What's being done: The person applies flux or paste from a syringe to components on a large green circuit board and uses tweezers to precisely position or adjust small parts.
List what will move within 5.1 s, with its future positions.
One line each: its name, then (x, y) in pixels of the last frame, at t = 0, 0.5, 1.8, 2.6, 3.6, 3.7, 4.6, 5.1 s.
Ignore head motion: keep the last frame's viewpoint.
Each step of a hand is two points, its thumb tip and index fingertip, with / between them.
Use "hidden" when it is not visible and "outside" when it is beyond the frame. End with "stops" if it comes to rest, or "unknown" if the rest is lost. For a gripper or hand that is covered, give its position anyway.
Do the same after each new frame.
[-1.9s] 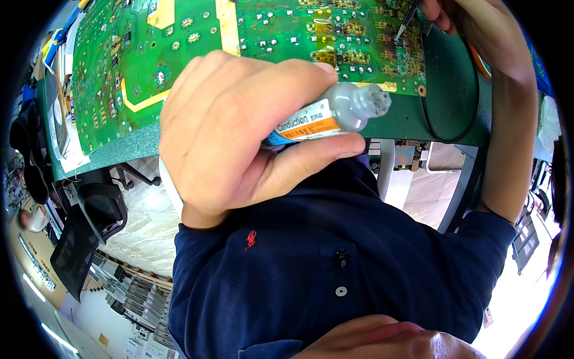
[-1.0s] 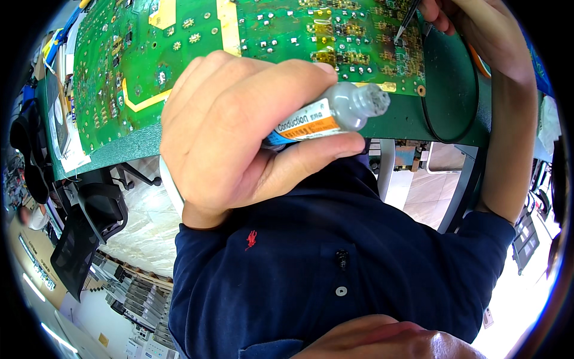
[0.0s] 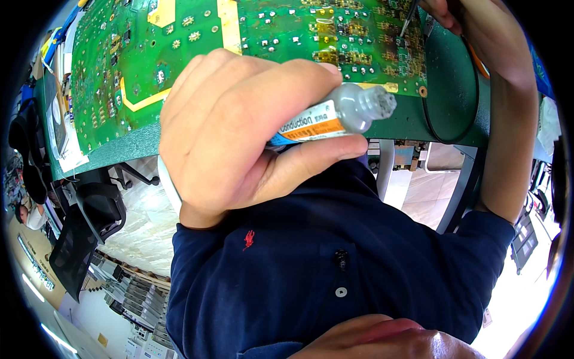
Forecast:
left hand: (344, 153)/(318, 60) (345, 150)/(316, 59) (345, 144)/(315, 59) (349, 140)/(317, 56) (347, 143)/(316, 55) (347, 142)/(316, 55) (351, 141)/(320, 57) (353, 142)/(318, 57)

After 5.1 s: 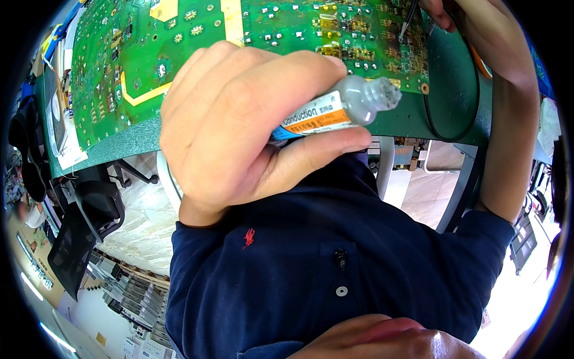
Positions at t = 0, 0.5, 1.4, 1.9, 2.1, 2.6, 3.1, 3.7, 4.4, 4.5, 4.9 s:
gray paste syringe: (328, 111) (328, 111) (327, 111) (328, 111) (329, 111) (328, 111) (328, 112) (327, 110) (334, 118) stops
black tweezers: (412, 12) (412, 11) (412, 11) (411, 11) (411, 12) (412, 11) (412, 10) (411, 10) (418, 7) (418, 6) (420, 3)

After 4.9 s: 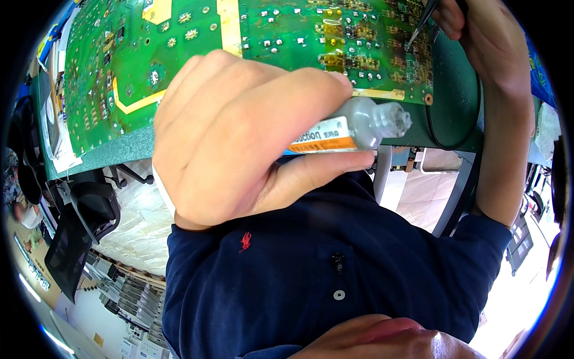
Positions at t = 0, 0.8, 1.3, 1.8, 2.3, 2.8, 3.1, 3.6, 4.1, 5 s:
gray paste syringe: (339, 133) (310, 111) (309, 128) (318, 128) (318, 127) (314, 126) (310, 132) (318, 166) (316, 175) (317, 182)
black tweezers: (429, 11) hidden (485, 229) (479, 238) (484, 233) (478, 235) hidden (503, 112) (435, 137) (431, 127)
left hand: (348, 155)/(329, 62) (342, 124)/(319, 52) (352, 143)/(305, 79) (355, 144)/(317, 79) (352, 143)/(314, 78) (348, 142)/(309, 79) (335, 144)/(305, 78) (338, 165)/(314, 81) (349, 185)/(312, 90) (348, 198)/(310, 99)

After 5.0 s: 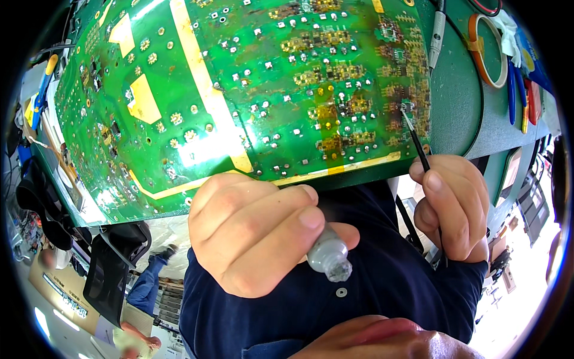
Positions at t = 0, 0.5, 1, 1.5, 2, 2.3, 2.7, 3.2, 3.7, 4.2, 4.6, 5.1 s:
black tweezers: (426, 167) (426, 166) (437, 166) (447, 167) (438, 162) (436, 163) (437, 167) (434, 161) (429, 167) (429, 165) (424, 164) (445, 182)

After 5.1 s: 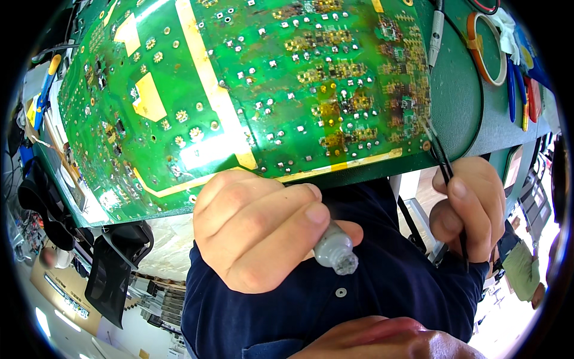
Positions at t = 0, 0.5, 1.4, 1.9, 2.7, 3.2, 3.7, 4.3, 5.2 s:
gray paste syringe: (331, 244) (331, 245) (332, 244) (355, 198) (360, 198) (255, 285) (273, 287) (369, 283) outside
black tweezers: (448, 178) (443, 170) (447, 175) (493, 229) (474, 228) (498, 197) (477, 293) (443, 328) hidden
left hand: (354, 236)/(317, 209) (354, 238)/(318, 211) (353, 234)/(319, 205) (349, 189)/(346, 172) (357, 196)/(356, 175) (297, 304)/(252, 250) (185, 283)/(217, 238) (263, 297)/(383, 261) outside
right hand: (431, 196)/(453, 177) (430, 182)/(453, 167) (450, 204)/(459, 174) (530, 239)/(509, 222) (510, 233)/(484, 212) (535, 225)/(515, 177) (480, 265)/(519, 234) (452, 311)/(445, 345) (469, 303)/(501, 293)

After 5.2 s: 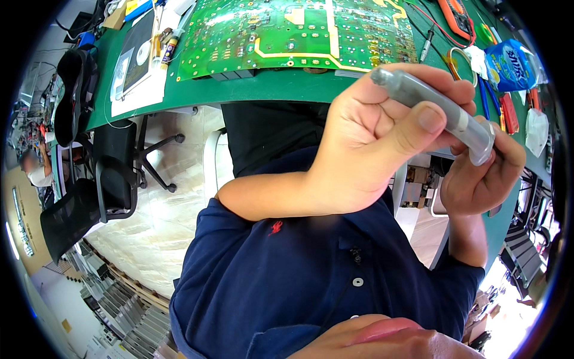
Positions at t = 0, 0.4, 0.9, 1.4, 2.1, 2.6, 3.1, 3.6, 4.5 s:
gray paste syringe: (437, 106) (437, 113) (436, 102) (393, 114) (396, 125) (397, 126) (396, 127) (401, 126) (300, 77)
black tweezers: hidden hidden (488, 208) (514, 146) (459, 156) (457, 160) (471, 148) (467, 149) (472, 62)
left hand: (437, 110)/(445, 76) (443, 122)/(450, 87) (439, 112)/(443, 78) (403, 125)/(408, 99) (403, 132)/(412, 106) (402, 134)/(414, 109) (403, 133)/(415, 109) (406, 133)/(418, 107) (322, 83)/(293, 47)
right hand: (482, 146)/(495, 123) (478, 150)/(491, 133) (483, 145)/(496, 128) (539, 225)/(519, 98) (471, 170)/(451, 138) (461, 169)/(444, 139) (489, 149)/(461, 123) (478, 148)/(453, 125) (481, 68)/(462, 49)

